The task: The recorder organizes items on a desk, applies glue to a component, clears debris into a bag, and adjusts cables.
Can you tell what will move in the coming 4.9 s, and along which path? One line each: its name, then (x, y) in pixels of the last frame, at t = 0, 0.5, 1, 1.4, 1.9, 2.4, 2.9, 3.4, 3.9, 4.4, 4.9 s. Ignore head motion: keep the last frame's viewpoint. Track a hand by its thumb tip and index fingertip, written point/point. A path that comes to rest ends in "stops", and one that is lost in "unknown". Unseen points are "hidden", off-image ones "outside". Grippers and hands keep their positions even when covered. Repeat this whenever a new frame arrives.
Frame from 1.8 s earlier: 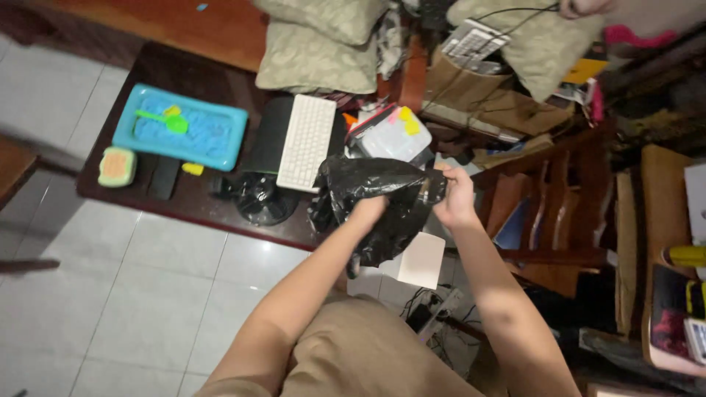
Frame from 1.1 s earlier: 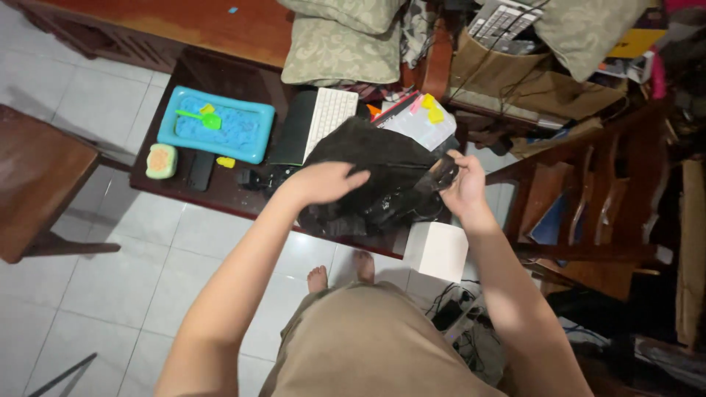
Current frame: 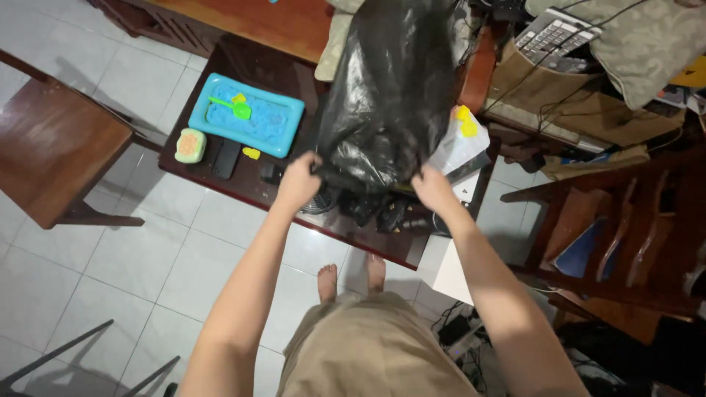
black plastic bag: (386, 99) (363, 144) (362, 149) (373, 168) (370, 166) (373, 141) (374, 170) (378, 168) (377, 165) (369, 161) (369, 161)
left hand: (317, 172)/(318, 161) (309, 119)/(316, 113) (299, 126)/(318, 130) (367, 158)/(343, 118) (312, 112)/(318, 110) (312, 97)/(317, 99) (326, 156)/(306, 151) (356, 150)/(349, 149) (356, 156)/(336, 136) (299, 213)/(282, 199) (140, 396)/outside
right hand: (413, 172)/(418, 170) (438, 126)/(438, 123) (430, 134)/(427, 130) (412, 128)/(406, 126) (429, 132)/(428, 124) (449, 81)/(443, 78) (421, 126)/(430, 115) (408, 111)/(413, 99) (407, 127)/(409, 112) (335, 189)/(329, 180) (129, 351)/(128, 345)

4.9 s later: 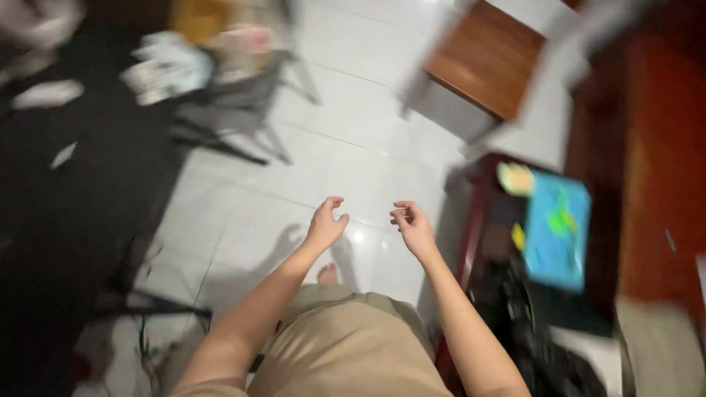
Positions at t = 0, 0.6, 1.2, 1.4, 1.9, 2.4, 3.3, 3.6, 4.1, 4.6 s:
small black and silver brush: (64, 156) (64, 156) (64, 156) (61, 153) (3, 134) outside outside outside outside outside
left hand: (347, 216)/(340, 199) (167, 201)/(151, 198) (84, 171)/(73, 173) (65, 191)/(56, 194) (28, 210)/(32, 210) (23, 222)/(27, 222) outside outside outside outside
right hand: (397, 212)/(396, 206) (204, 128)/(205, 128) (71, 120)/(54, 113) (57, 142)/(35, 133) outside outside outside outside outside outside

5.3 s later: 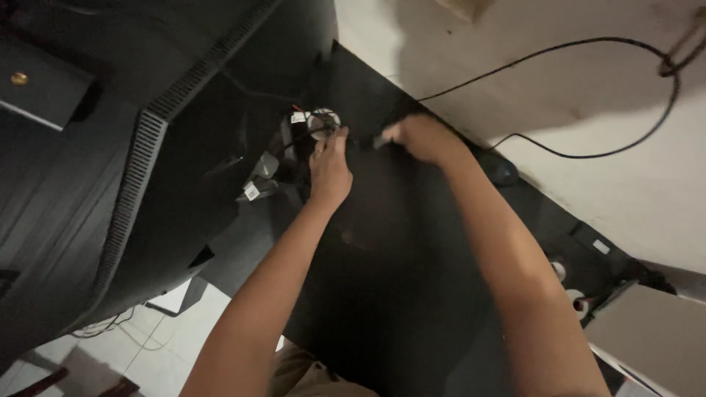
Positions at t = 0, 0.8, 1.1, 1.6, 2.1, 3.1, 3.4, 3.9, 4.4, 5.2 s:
small black and silver brush: (379, 140) (414, 119) (362, 169) (355, 180) (351, 205) (376, 175) (386, 161) (347, 213) (369, 195) (290, 232)
left hand: (340, 163)/(343, 128) (337, 161)/(348, 151) (339, 228)/(349, 222) (304, 273)/(311, 263) (295, 297)/(300, 286) (276, 297)/(241, 282) stops
right hand: (395, 139)/(385, 140) (426, 125)/(423, 115) (378, 171)/(369, 164) (378, 178)/(366, 170) (367, 206)/(357, 199) (391, 185)/(389, 181) (398, 171)/(392, 162) (364, 217)/(354, 208) (383, 205)/(379, 196) (302, 243)/(296, 228)

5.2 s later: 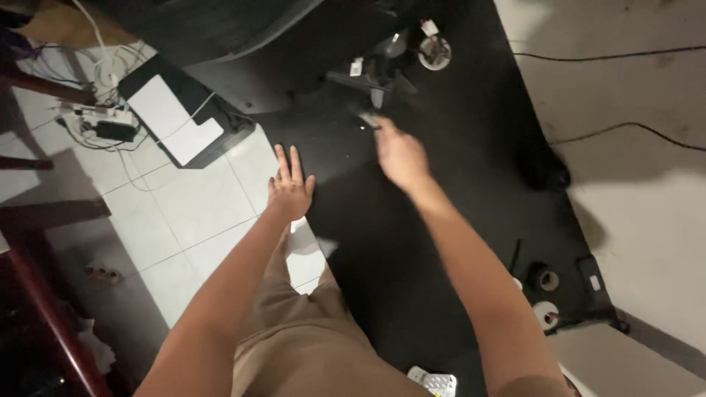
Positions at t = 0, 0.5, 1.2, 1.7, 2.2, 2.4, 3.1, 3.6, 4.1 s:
small black and silver brush: (370, 119) (287, 131) (324, 131) (446, 143) (416, 129) (377, 129) (333, 127) (377, 180) (343, 150)
left hand: (313, 178)/(291, 149) (297, 206)/(280, 162) (285, 206)/(277, 165) (290, 202)/(279, 162) (292, 200)/(280, 160) (293, 199)/(280, 160) (292, 199)/(280, 162) (280, 204)/(279, 162) (281, 206)/(281, 163)
right hand: (376, 133)/(375, 120) (289, 151)/(296, 140) (316, 147)/(319, 150) (449, 153)/(451, 142) (425, 143)/(416, 130) (391, 136)/(384, 129) (345, 137)/(350, 134) (373, 190)/(379, 186) (340, 157)/(348, 160)

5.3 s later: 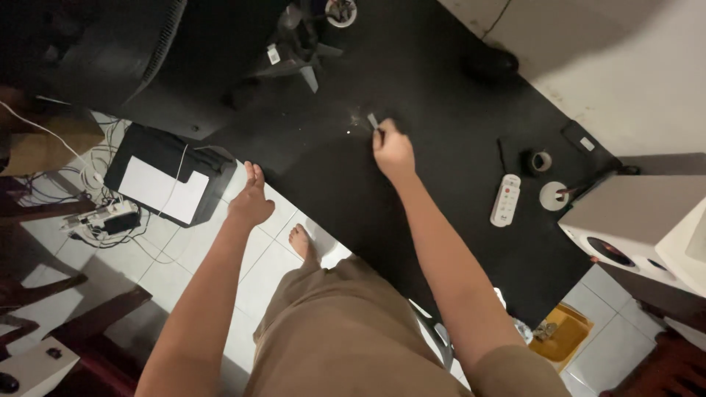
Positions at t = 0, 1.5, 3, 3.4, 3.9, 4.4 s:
small black and silver brush: (373, 121) (515, 214) (526, 346) (547, 343) (497, 307) (519, 299)
white remote with red buttons: (505, 200) (504, 203) (470, 259) (477, 267) (445, 283) (448, 283)
white remote with blue and yellow buttons: (475, 300) (475, 300) (475, 300) (484, 294) (461, 262) (463, 262)
white remote with red, yellow and green buttons: (485, 303) (485, 303) (485, 303) (489, 307) (478, 304) (466, 306)
light blue patterned cloth: (521, 330) (521, 330) (475, 342) (481, 349) stops
left hand: (269, 205)/(254, 165) (314, 239)/(320, 212) (460, 301)/(488, 281) (478, 320)/(505, 296) (455, 320)/(485, 315) (459, 324)/(487, 315)
right hand: (382, 129)/(387, 125) (490, 217)/(514, 223) (502, 339)/(521, 353) (524, 340)/(527, 350) (490, 313)/(487, 318) (509, 305)/(505, 307)

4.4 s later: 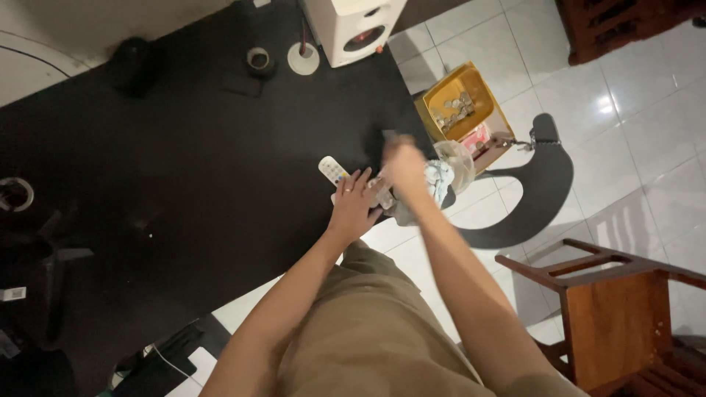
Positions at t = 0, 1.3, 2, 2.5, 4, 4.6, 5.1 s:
small black and silver brush: (389, 137) (400, 36) (393, 84) (369, 120) (240, 202) (270, 151) (305, 70)
white remote with red buttons: (345, 197) (364, 204) stops
white remote with blue and yellow buttons: (333, 172) (347, 183) stops
left hand: (380, 210)/(382, 179) (286, 199)/(271, 178) (278, 222)/(264, 197) (253, 253)/(241, 231) (249, 253)/(245, 234) (252, 246)/(240, 229) (250, 246)/(240, 230)
right hand: (389, 149)/(393, 152) (402, 38)/(401, 28) (392, 89)/(394, 85) (366, 120)/(369, 115) (250, 212)/(254, 204) (283, 162)/(275, 149) (310, 83)/(309, 72)

